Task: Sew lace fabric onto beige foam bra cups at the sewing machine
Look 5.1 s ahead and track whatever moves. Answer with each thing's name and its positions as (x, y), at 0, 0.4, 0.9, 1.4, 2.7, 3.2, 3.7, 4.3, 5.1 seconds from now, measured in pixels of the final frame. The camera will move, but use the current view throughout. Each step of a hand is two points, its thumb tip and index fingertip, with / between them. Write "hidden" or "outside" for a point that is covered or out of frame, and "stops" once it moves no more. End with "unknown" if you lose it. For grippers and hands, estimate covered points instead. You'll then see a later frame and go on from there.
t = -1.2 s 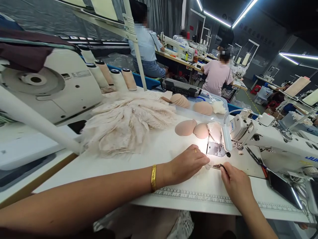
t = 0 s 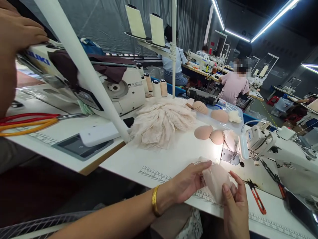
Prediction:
lace-covered beige bra cup: (217, 181) (216, 181) (217, 182) (224, 183) (229, 178) (231, 172) (229, 171) (230, 169) (214, 171)
left hand: (212, 162)/(215, 164) (215, 161)/(218, 166) (218, 160)/(218, 165) (221, 194)/(226, 194) (219, 170)/(220, 173) (222, 162)/(220, 164) (221, 157)/(219, 163) (220, 162)/(219, 165) (226, 173)/(226, 169)
right hand: (225, 185)/(230, 172) (225, 182)/(228, 172) (228, 180)/(228, 173) (228, 187)/(229, 173) (241, 168)/(231, 163) (240, 169)/(232, 166) (238, 172)/(232, 173) (243, 171)/(236, 168) (237, 184)/(240, 174)

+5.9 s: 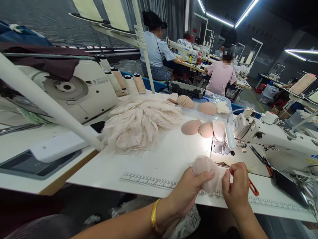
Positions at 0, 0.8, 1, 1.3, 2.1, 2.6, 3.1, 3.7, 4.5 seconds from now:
lace-covered beige bra cup: (206, 173) (211, 174) (212, 187) (203, 167) (208, 180) (210, 180) (210, 175) (193, 149) (210, 170)
left hand: (216, 171)/(217, 170) (224, 185)/(225, 173) (224, 202)/(227, 184) (214, 171)/(215, 168) (218, 192)/(220, 182) (217, 188)/(218, 180) (216, 183)/(215, 177) (203, 153)/(202, 147) (207, 152)/(210, 154)
right hand: (230, 171)/(228, 175) (227, 169)/(222, 177) (231, 163)/(227, 170) (229, 171)/(228, 178) (200, 188)/(201, 182) (218, 180)/(206, 166) (220, 175)/(210, 166) outside/(206, 225) (218, 178)/(229, 160)

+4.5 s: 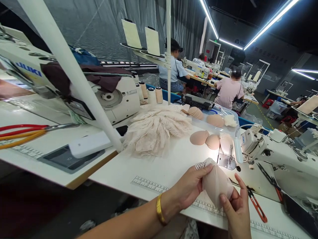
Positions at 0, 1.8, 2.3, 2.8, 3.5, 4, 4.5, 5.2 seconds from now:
lace-covered beige bra cup: (217, 183) (229, 182) (228, 182) (228, 179) (226, 175) (230, 174) stops
right hand: (224, 193)/(236, 175) (238, 173)/(229, 170) (239, 174)/(231, 173) (235, 179)/(228, 185) (236, 181)/(228, 183) (243, 175)/(235, 170) (243, 171)/(238, 163) (243, 172)/(237, 171)

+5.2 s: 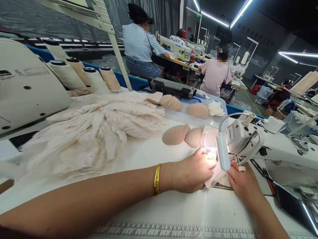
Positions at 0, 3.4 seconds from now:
lace-covered beige bra cup: (217, 174) (211, 149)
left hand: (200, 176)/(200, 179) (211, 139)/(210, 143)
right hand: (233, 171)/(227, 170) (226, 172)/(219, 169)

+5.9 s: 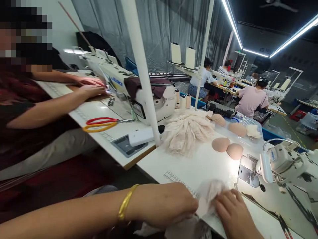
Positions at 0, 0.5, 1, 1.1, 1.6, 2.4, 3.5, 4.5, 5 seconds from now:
orange thread snips: (285, 228) (285, 228) (285, 228) (285, 228) (289, 231) (244, 198) (295, 223) stops
sheer cream lace piece: hidden (199, 119) (232, 136) (214, 152) (196, 203) (221, 189) (239, 189) (230, 195) (231, 191)
beige foam bra cup: hidden hidden hidden hidden (223, 144) (223, 144) (223, 144) (225, 144) (232, 176)
left hand: (187, 218)/(183, 223) (205, 125)/(204, 119) (227, 148)/(226, 152) (238, 202)/(241, 185) (231, 192)/(231, 198) (228, 182)/(229, 179) (250, 181)/(241, 177) (221, 146)/(221, 148) (233, 167)/(230, 167)

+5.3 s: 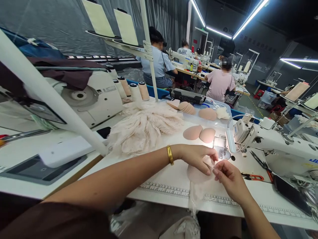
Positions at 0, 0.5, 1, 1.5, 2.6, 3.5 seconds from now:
orange thread snips: (253, 177) (253, 177) (249, 173) (226, 163) (250, 171) (250, 171)
sheer cream lace piece: (201, 176) (212, 162) (210, 170) (214, 166) (216, 167) (218, 162)
beige foam bra cup: (199, 172) (212, 159) hidden hidden (218, 160) (219, 157)
left hand: (209, 174)/(209, 164) (205, 164)/(203, 166) (212, 164)/(207, 166) (213, 164)/(208, 166) (216, 163)/(216, 165) (219, 157)/(218, 159)
right hand: (215, 168)/(216, 172) (222, 163)/(214, 163) (252, 178)/(248, 175) (227, 166)/(228, 169) (227, 168)/(219, 167) (228, 164)/(220, 159)

